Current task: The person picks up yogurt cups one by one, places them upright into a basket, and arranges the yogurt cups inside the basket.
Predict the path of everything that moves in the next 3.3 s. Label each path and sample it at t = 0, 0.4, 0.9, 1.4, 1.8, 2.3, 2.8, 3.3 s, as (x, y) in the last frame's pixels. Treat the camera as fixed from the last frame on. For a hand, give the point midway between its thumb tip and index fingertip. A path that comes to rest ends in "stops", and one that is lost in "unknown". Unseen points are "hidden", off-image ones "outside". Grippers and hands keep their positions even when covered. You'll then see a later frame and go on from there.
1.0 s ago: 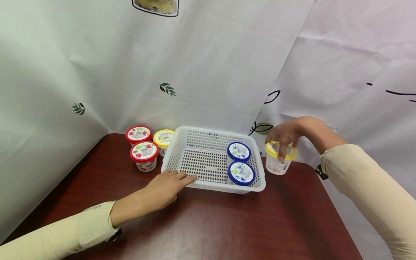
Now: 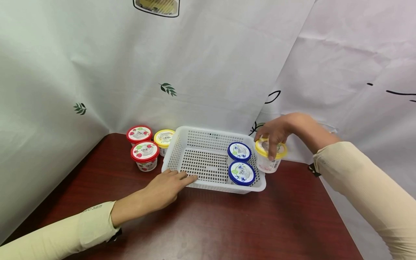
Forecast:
yellow-lidded yogurt cup: (270, 155) (262, 156) (254, 155) (247, 156) (242, 155) (237, 155) (231, 155) (226, 156)
right hand: (261, 152) (253, 154) (245, 154) (238, 153) (232, 152) (227, 152) (221, 153) (215, 154)

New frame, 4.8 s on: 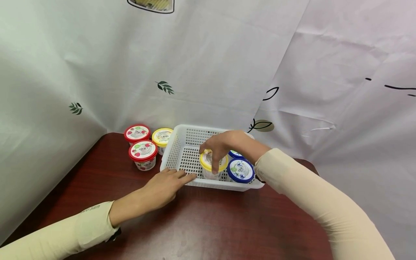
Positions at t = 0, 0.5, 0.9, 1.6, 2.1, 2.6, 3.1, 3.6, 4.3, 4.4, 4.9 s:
left hand: (181, 183) (181, 183) (181, 183) (181, 183) (188, 183) (189, 179) (173, 158) (151, 144) (147, 154) (147, 153) (145, 159)
right hand: (202, 164) (203, 168) (203, 169) (202, 169) (201, 168) (205, 164) (218, 167) (236, 183) (249, 189) stops

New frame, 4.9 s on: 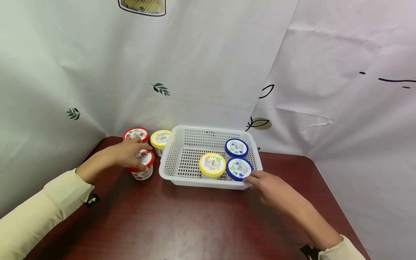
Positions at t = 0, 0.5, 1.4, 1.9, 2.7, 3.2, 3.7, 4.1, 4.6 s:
red-lidded yogurt cup: (141, 164) (140, 165) (135, 170) (134, 166) (144, 160) (156, 158) (166, 157) (174, 157) (178, 157)
left hand: (144, 162) (143, 166) (140, 168) (140, 164) (150, 158) (163, 157) (172, 157) (180, 156) (185, 156)

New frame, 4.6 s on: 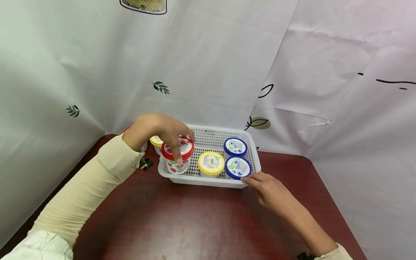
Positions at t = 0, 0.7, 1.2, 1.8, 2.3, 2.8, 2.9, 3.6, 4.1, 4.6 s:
red-lidded yogurt cup: (177, 155) (180, 157) (182, 160) (182, 164) stops
left hand: (184, 154) (186, 156) (188, 161) (188, 165) (189, 166) (190, 165) (190, 165) (188, 160) (182, 157) (177, 152)

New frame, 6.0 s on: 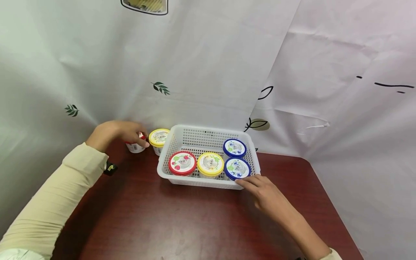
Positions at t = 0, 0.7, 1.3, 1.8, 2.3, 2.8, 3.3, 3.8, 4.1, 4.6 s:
red-lidded yogurt cup: (135, 140) (135, 140) (136, 139) (136, 139) (136, 139) (133, 144) (132, 146) (129, 151) (129, 150) (133, 148)
left hand: (142, 142) (139, 134) (140, 132) (138, 134) (139, 136) (137, 141) (136, 144) (134, 148) (134, 146) (138, 145)

